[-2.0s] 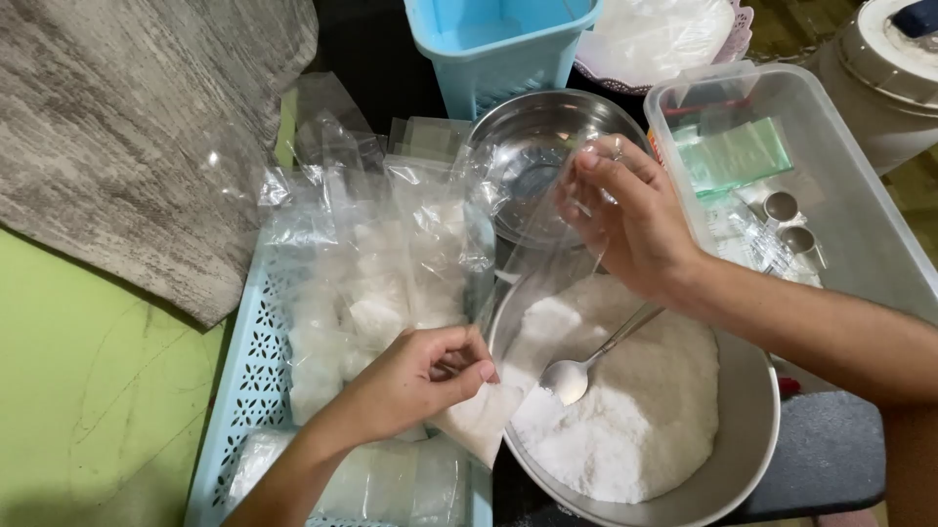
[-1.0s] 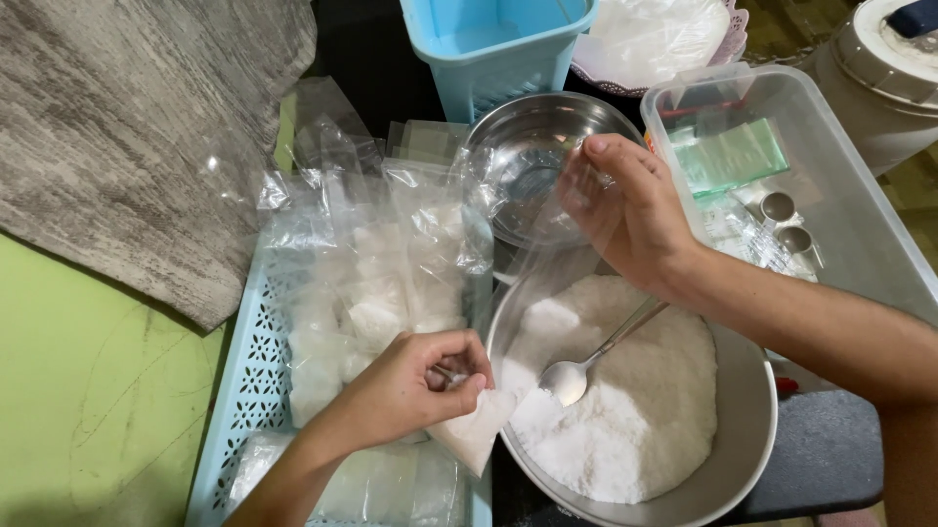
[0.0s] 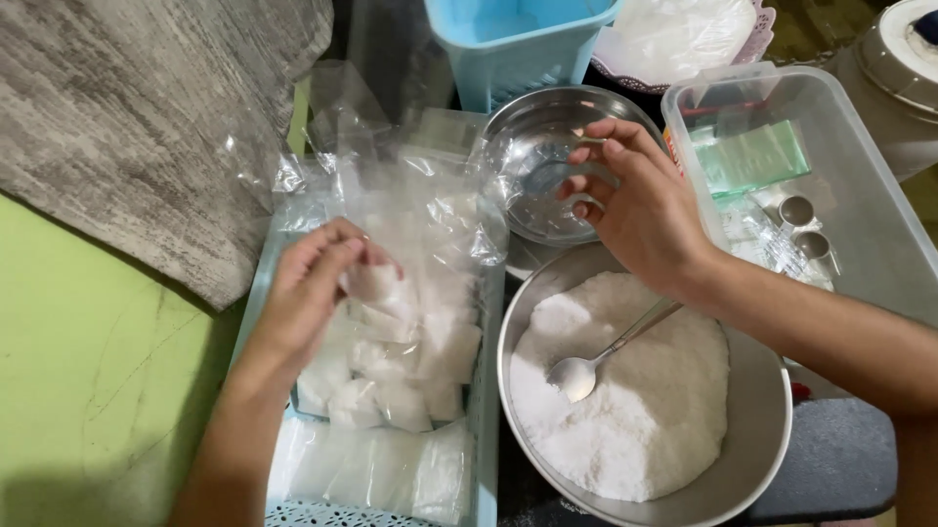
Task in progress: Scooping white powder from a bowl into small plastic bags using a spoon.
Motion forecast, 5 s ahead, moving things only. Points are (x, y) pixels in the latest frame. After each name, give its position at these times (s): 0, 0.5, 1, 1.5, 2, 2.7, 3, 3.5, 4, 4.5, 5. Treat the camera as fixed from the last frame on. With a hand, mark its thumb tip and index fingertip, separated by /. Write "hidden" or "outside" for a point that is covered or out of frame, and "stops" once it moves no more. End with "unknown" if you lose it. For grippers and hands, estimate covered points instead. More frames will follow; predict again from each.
clear plastic bag of white powder: (369, 261) (383, 308) (373, 307) stops
clear plastic bag: hidden hidden hidden hidden hidden (413, 445) (467, 295) (489, 367) (491, 342) (496, 339) (557, 352)
left hand: (357, 247)/(371, 261) (401, 302)/(397, 313) (389, 289)/(403, 291) (392, 242)/(351, 190) (476, 321)/(470, 300) (438, 316)/(446, 292) (467, 377)/(473, 330) (531, 399)/(530, 413) (461, 329)/(466, 362) (459, 320)/(438, 269) (572, 358)/(534, 282)
right hand: (605, 149)/(595, 140) (568, 191)/(552, 169) (543, 241)/(520, 230) (520, 314)/(499, 316) (473, 419)/(461, 401) (420, 439)/(432, 430) (506, 297)/(499, 292) (501, 407)/(470, 405) (531, 362)/(536, 349) (541, 376)/(547, 372) (550, 365)/(569, 368)

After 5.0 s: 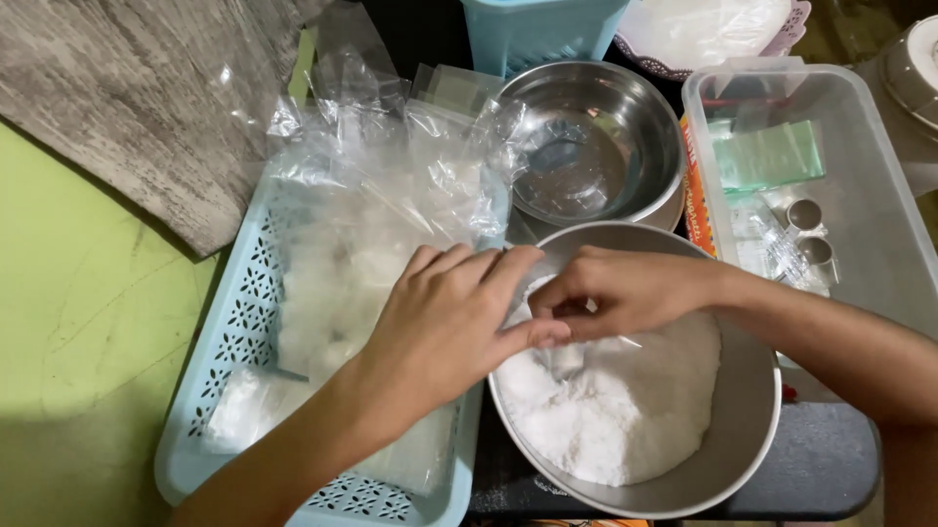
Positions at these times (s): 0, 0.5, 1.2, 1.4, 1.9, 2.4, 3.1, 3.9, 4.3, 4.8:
clear plastic bag: (550, 334) (533, 310) (496, 338) (498, 341) (496, 320) (500, 310) (497, 314) (493, 311) (499, 294) (505, 292)
left hand: (565, 341)/(534, 260) (514, 284)/(510, 265) (515, 334)/(509, 310) (514, 352)/(503, 324) (510, 323)/(506, 315) (505, 319)/(503, 313) (504, 325)/(498, 321) (503, 318)/(496, 317) (519, 322)/(481, 230) (519, 333)/(489, 238)
right hand: (541, 346)/(560, 351) (538, 317)/(543, 317) (524, 322)/(553, 322) (521, 327)/(556, 330) (526, 287)/(544, 308) (533, 257)/(535, 285) (535, 272)/(541, 286) (542, 277)/(530, 269) (547, 273)/(534, 263) (537, 277)/(550, 267)

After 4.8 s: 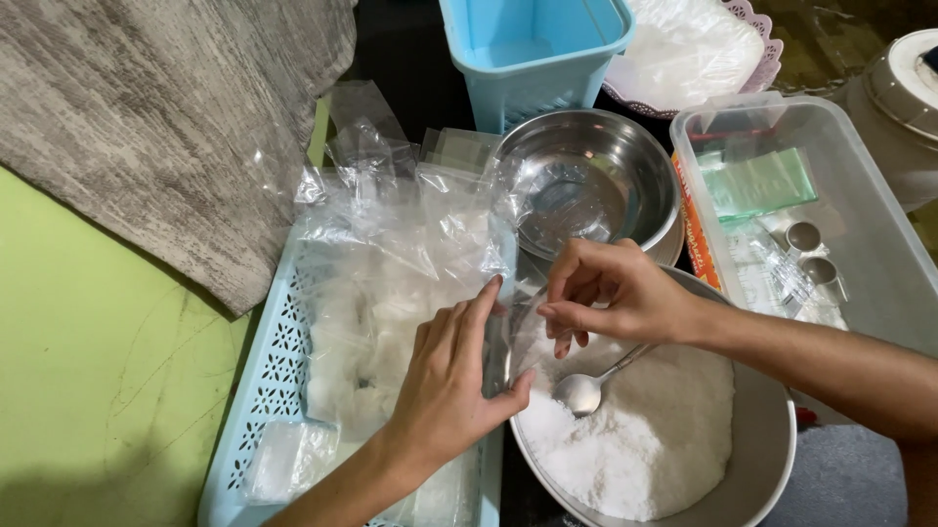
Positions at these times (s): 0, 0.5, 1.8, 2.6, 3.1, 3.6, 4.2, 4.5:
clear plastic bag: (516, 334) (509, 338) (520, 369) (501, 351) (507, 345) (519, 343) (504, 340) (501, 342)
metal spoon: (607, 375) (607, 375) (607, 375) (607, 375) (609, 370) (614, 386) (625, 308) (589, 343)
left hand: (533, 372)/(498, 284) (517, 370)/(506, 288) (541, 395)/(533, 319) (524, 373)/(520, 316) (526, 367)/(521, 317) (535, 361)/(530, 314) (520, 366)/(514, 314) (518, 367)/(510, 317)
right hand: (544, 320)/(556, 309) (539, 329)/(530, 324) (563, 363)/(500, 378) (544, 351)/(510, 346) (636, 377)/(635, 345) (642, 357)/(644, 356) (685, 302)/(676, 323) (650, 311)/(632, 333)

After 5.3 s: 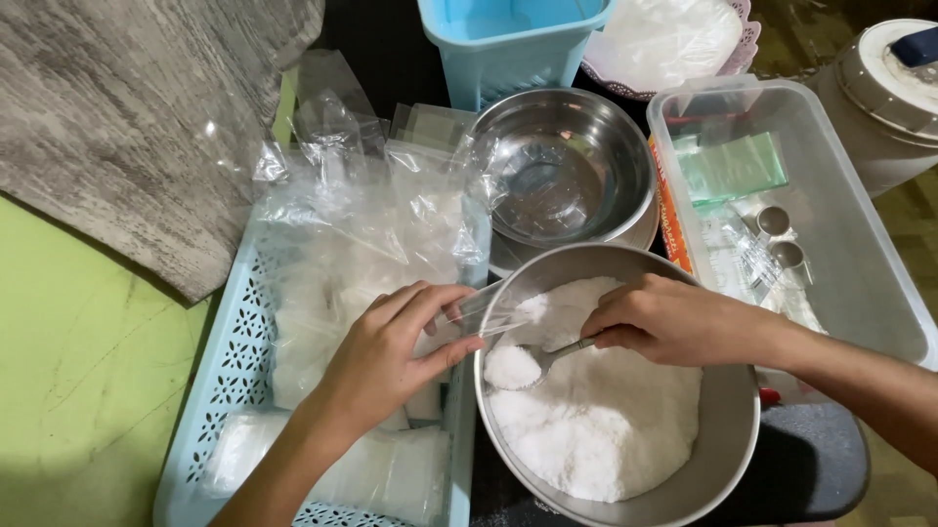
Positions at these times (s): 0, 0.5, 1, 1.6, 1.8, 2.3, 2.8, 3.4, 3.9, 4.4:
clear plastic bag: (466, 322) (471, 329) (473, 328) (471, 336) (473, 334) (467, 333) (469, 338) (466, 341) (470, 336) (464, 342)
metal spoon: (557, 354) (607, 301) (581, 298) (630, 258) (561, 311) (561, 357) (576, 340) (596, 299) (583, 281) (513, 303)
left hand: (476, 343)/(474, 294) (487, 355)/(481, 302) (491, 361)/(484, 305) (496, 364)/(501, 317) (500, 360)/(497, 327) (492, 358)/(490, 322) (492, 368)/(493, 319) (490, 365)/(496, 316) (491, 362)/(490, 318) (498, 367)/(490, 347)
right hand: (593, 338)/(583, 343) (669, 297)/(652, 287) (644, 291)/(627, 275) (680, 264)/(687, 258) (634, 305)/(622, 309) (600, 334)/(597, 346) (625, 328)/(602, 329) (657, 290)/(634, 279) (648, 272)/(621, 259) (595, 299)/(569, 284)

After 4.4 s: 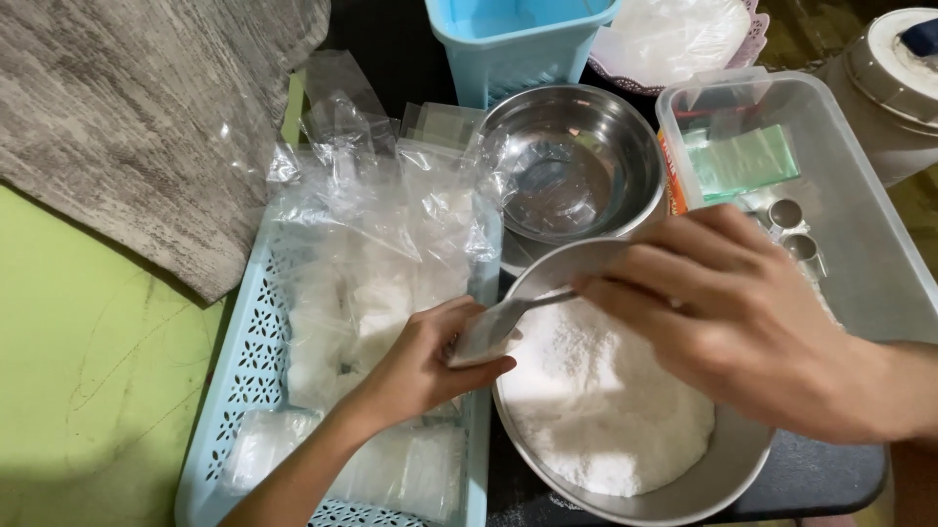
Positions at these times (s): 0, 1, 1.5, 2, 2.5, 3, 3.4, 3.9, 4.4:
metal spoon: (528, 303) (577, 348) (626, 291) (610, 307) (533, 305) (631, 300) (565, 326) (574, 357) (577, 336)
left hand: (513, 368)/(504, 347) (505, 357)/(506, 322) (510, 369)/(509, 314) (512, 373)/(513, 315) (519, 374)/(515, 326) (510, 371)/(492, 306) (514, 367)/(513, 332) (513, 367)/(514, 336) (511, 365)/(506, 329)
right hand: (611, 298)/(585, 284) (620, 337)/(602, 340) (714, 284)/(670, 269) (697, 286)/(651, 284) (629, 270)/(568, 283) (710, 294)/(665, 284) (619, 305)/(582, 311) (637, 322)/(583, 343) (616, 321)/(597, 326)

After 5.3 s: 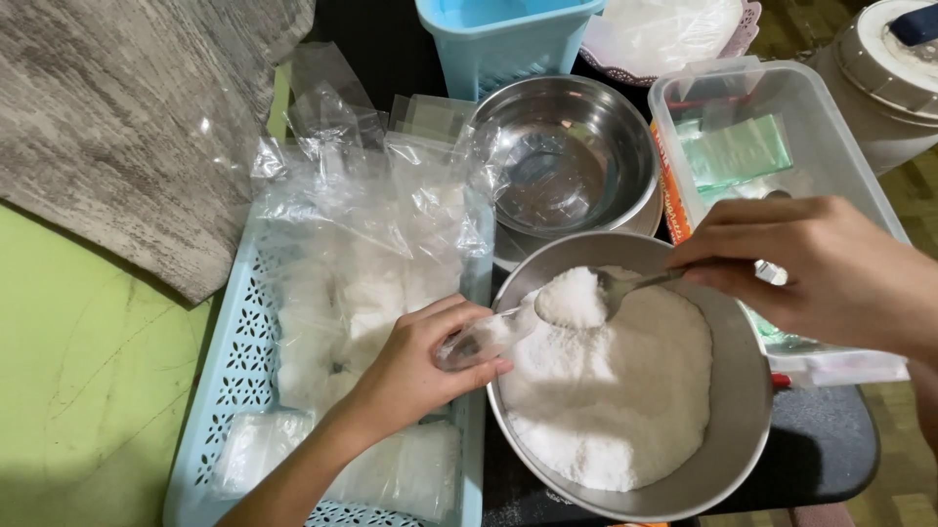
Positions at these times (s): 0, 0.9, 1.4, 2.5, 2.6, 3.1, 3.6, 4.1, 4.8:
clear plastic bag: (476, 343) (469, 343) (468, 342) (468, 338) (467, 339) (463, 333) (471, 319) (486, 300) (514, 248)
metal spoon: (621, 287) (525, 300) (529, 292) (605, 350) (583, 354) (574, 372) stops
left hand: (509, 370)/(505, 332) (513, 371)/(510, 319) (511, 364)/(507, 337) (509, 363)/(512, 340) (512, 370)/(508, 339) (505, 360)/(500, 334) (484, 360)/(484, 294) (451, 305)/(450, 292) (470, 335)/(457, 315)
right hand: (695, 275)/(662, 262) (599, 266)/(555, 274) (607, 258)/(597, 271) (660, 318)/(629, 327) (642, 329)/(625, 340) (490, 352)/(486, 317) (502, 324)/(491, 323) (538, 277)/(535, 143) (555, 197)/(493, 220)

